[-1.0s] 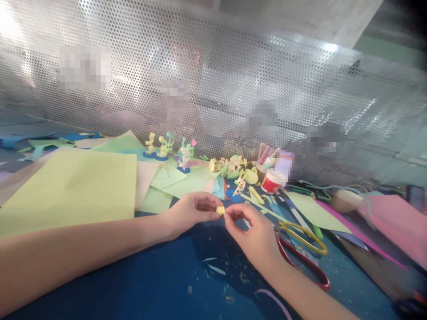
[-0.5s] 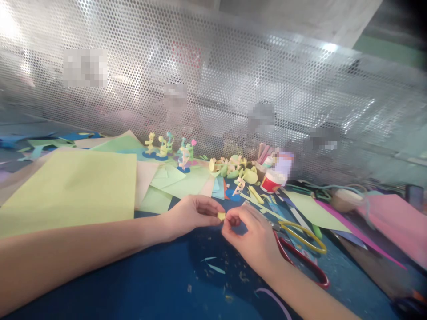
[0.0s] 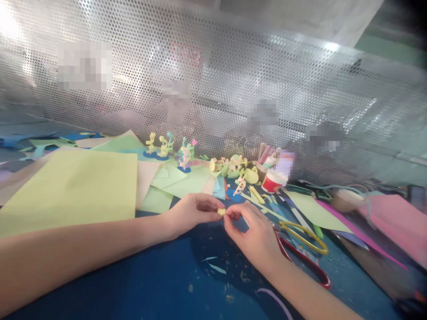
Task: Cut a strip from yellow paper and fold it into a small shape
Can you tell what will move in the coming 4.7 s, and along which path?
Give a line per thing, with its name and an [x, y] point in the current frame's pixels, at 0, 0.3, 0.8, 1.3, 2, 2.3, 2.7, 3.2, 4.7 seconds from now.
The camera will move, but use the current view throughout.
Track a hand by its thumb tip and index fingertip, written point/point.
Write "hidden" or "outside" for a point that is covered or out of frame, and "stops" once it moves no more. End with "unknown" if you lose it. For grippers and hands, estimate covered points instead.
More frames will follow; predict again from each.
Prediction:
left hand: [223, 218]/[224, 209] [224, 221]/[225, 214] [224, 217]/[223, 206] [223, 217]/[225, 207] [225, 226]/[229, 220] [224, 219]/[228, 209] [222, 216]/[221, 205] [222, 218]/[224, 209] [224, 216]/[224, 208]
right hand: [232, 215]/[228, 216] [231, 219]/[228, 224] [231, 215]/[227, 218] [231, 214]/[229, 213] [233, 221]/[230, 225] [233, 217]/[230, 219] [232, 213]/[230, 210] [231, 215]/[229, 215] [231, 212]/[228, 210]

